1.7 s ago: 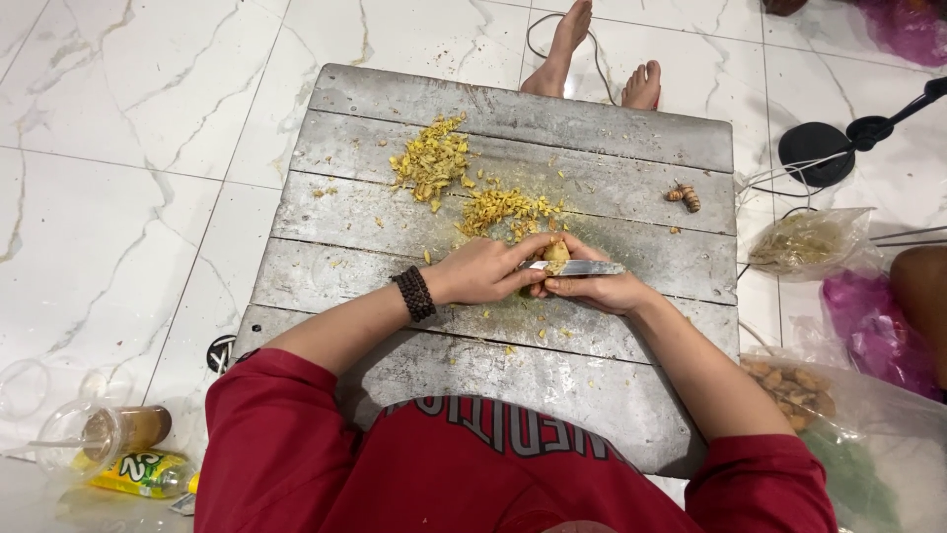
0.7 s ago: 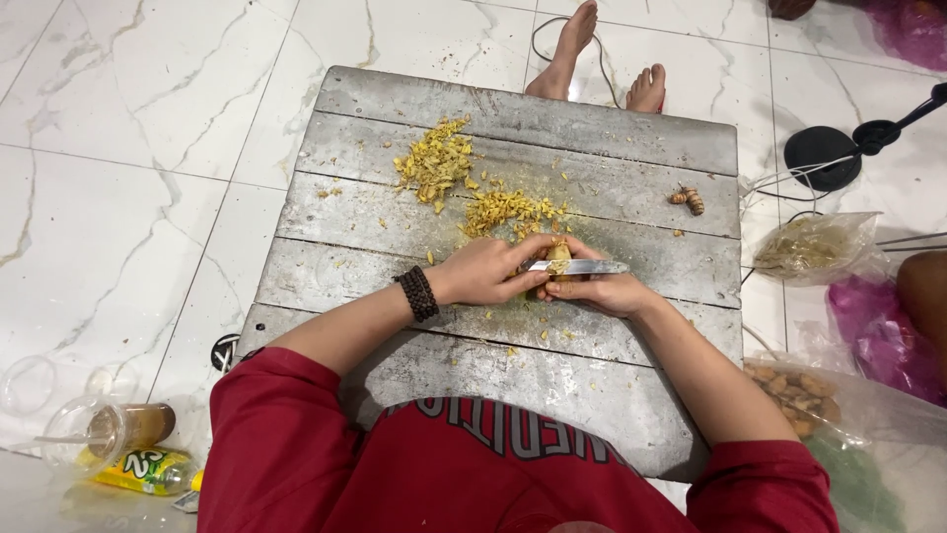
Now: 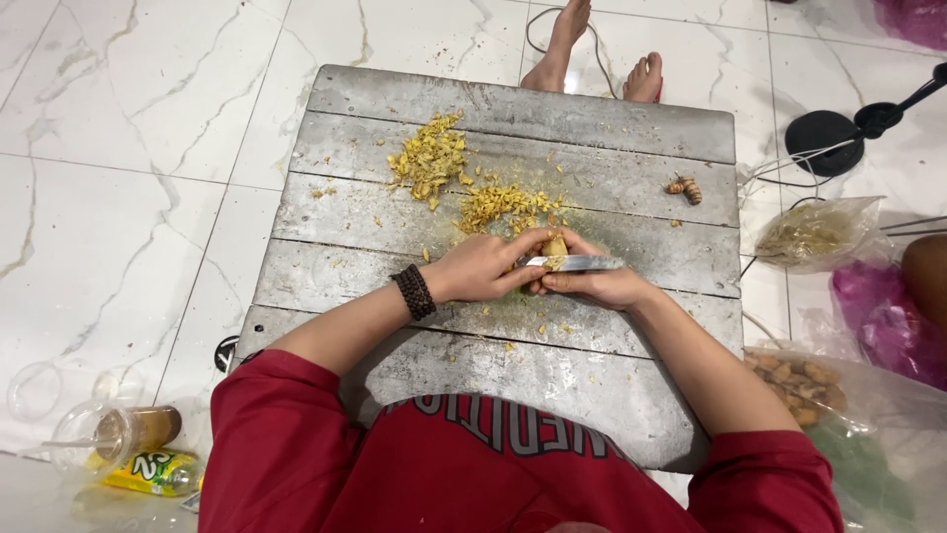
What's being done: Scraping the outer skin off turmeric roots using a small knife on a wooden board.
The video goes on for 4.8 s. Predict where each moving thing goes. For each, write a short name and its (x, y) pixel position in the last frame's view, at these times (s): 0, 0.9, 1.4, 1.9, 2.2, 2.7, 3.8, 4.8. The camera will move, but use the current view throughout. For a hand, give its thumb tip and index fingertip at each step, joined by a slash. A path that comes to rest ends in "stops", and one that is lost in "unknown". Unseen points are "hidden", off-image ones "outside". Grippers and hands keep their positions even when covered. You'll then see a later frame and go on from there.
small steel knife: (570, 262) (570, 270) (574, 261) (571, 248) (570, 268) (570, 246) (575, 260) (568, 241)
right hand: (543, 283)/(529, 237) (543, 286)/(526, 240) (545, 286)/(531, 251) (544, 286)/(528, 255) (544, 287)/(527, 244) (542, 290)/(526, 256) (554, 286)/(541, 231) (551, 285)/(528, 248)

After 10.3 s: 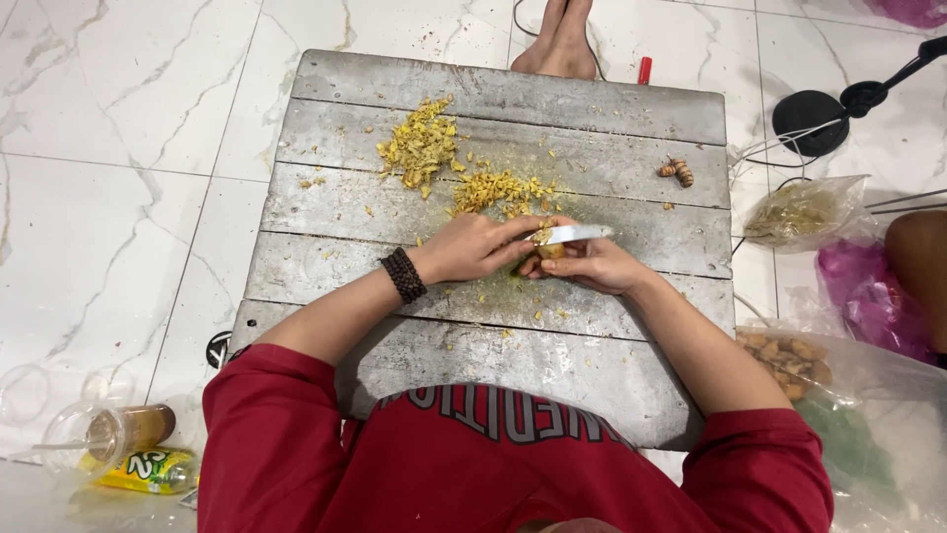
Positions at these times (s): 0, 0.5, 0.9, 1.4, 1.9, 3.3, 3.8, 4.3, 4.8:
small steel knife: (564, 234) (562, 238) (561, 226) (562, 233) (565, 241) (572, 257) (571, 258) (572, 255) (572, 248)
partly peeled turmeric root: (550, 247) (550, 244) (549, 244) (555, 226) (552, 234) (556, 246) stops
left hand: (525, 243)/(545, 219) (524, 242)/(546, 214) (521, 239)/(543, 214) (522, 242)/(542, 208) (530, 251)/(551, 215) (533, 259)/(554, 225) (535, 262)/(558, 225) (535, 258)/(556, 223) (533, 254)/(556, 221)

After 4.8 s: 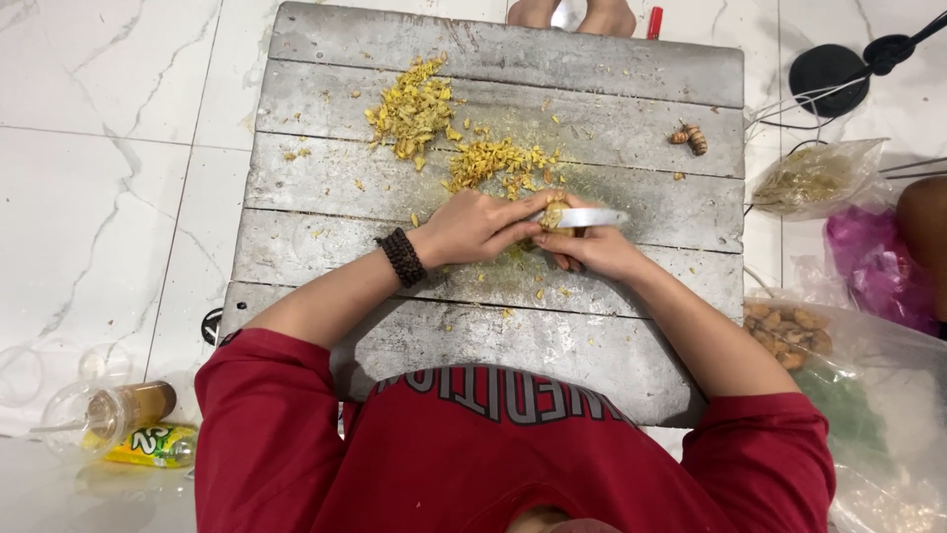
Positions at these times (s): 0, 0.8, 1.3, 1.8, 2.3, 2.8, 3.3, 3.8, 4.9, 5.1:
small steel knife: (574, 218) (574, 217) (570, 225) (577, 204) (572, 222) (571, 209) (568, 209) (568, 221) (568, 191) (566, 211)
left hand: (533, 226)/(557, 188) (528, 224)/(552, 191) (527, 225)/(551, 196) (532, 219)/(553, 194) (537, 228)/(556, 194) (534, 216)/(547, 184) (535, 219)/(546, 182) (533, 228)/(549, 184) (524, 207)/(544, 179) (529, 219)/(548, 185)
right hand: (534, 236)/(528, 204) (531, 240)/(530, 221) (533, 238)/(528, 209) (531, 239)/(543, 250) (540, 238)/(539, 203) (533, 223)/(535, 194) (530, 226)/(531, 204) stops

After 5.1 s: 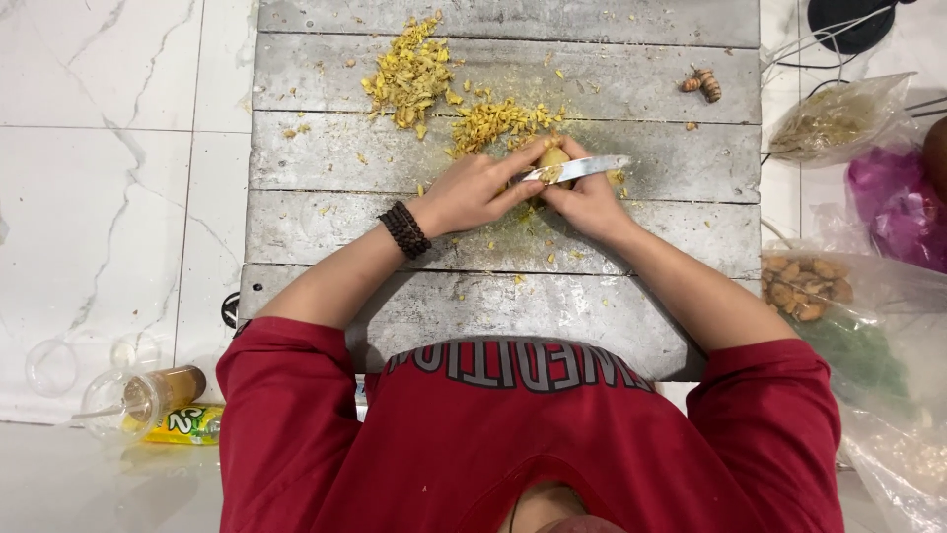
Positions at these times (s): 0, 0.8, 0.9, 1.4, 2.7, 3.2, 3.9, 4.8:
small steel knife: (571, 169) (574, 160) (569, 178) (575, 177) (577, 174) (577, 180) (576, 196) (577, 173)
partly peeled turmeric root: (553, 161) (556, 175) (556, 169) (555, 171) (555, 181) (556, 177) (558, 178) (552, 171)
left hand: (532, 180)/(550, 141) (529, 173)/(550, 143) (531, 182)/(552, 146) (530, 187)/(554, 152) (532, 189)/(556, 153) (535, 194)/(559, 151) (534, 200)/(557, 151) (532, 184)/(556, 145)
right hand: (530, 195)/(538, 161) (533, 196)/(536, 163) (532, 197)/(532, 159) (534, 204)/(532, 160) (533, 215)/(526, 172) (530, 212)/(522, 180) (533, 211)/(527, 173) (531, 205)/(525, 172)

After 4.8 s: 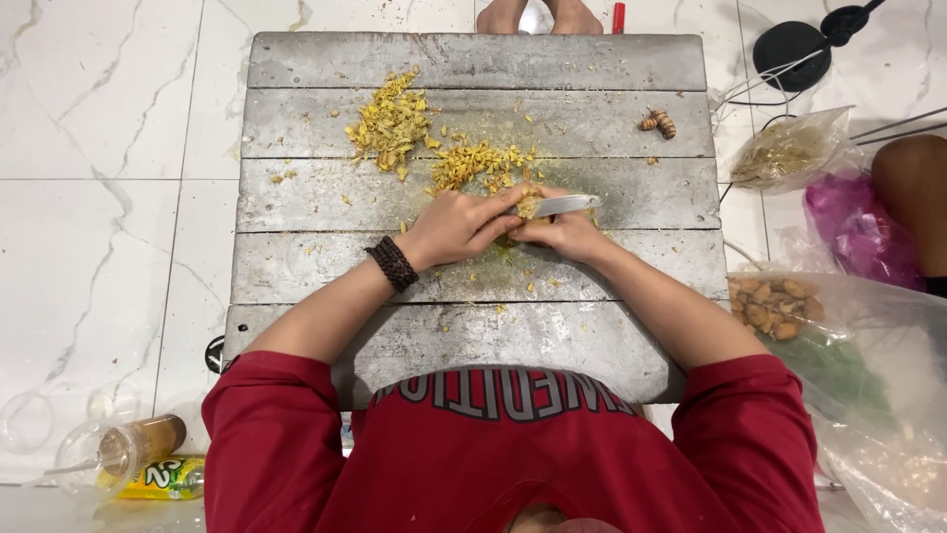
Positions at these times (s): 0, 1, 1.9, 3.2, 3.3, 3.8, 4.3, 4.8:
small steel knife: (552, 206) (552, 202) (550, 213) (554, 208) (550, 198) (556, 203) (556, 220) (556, 225)

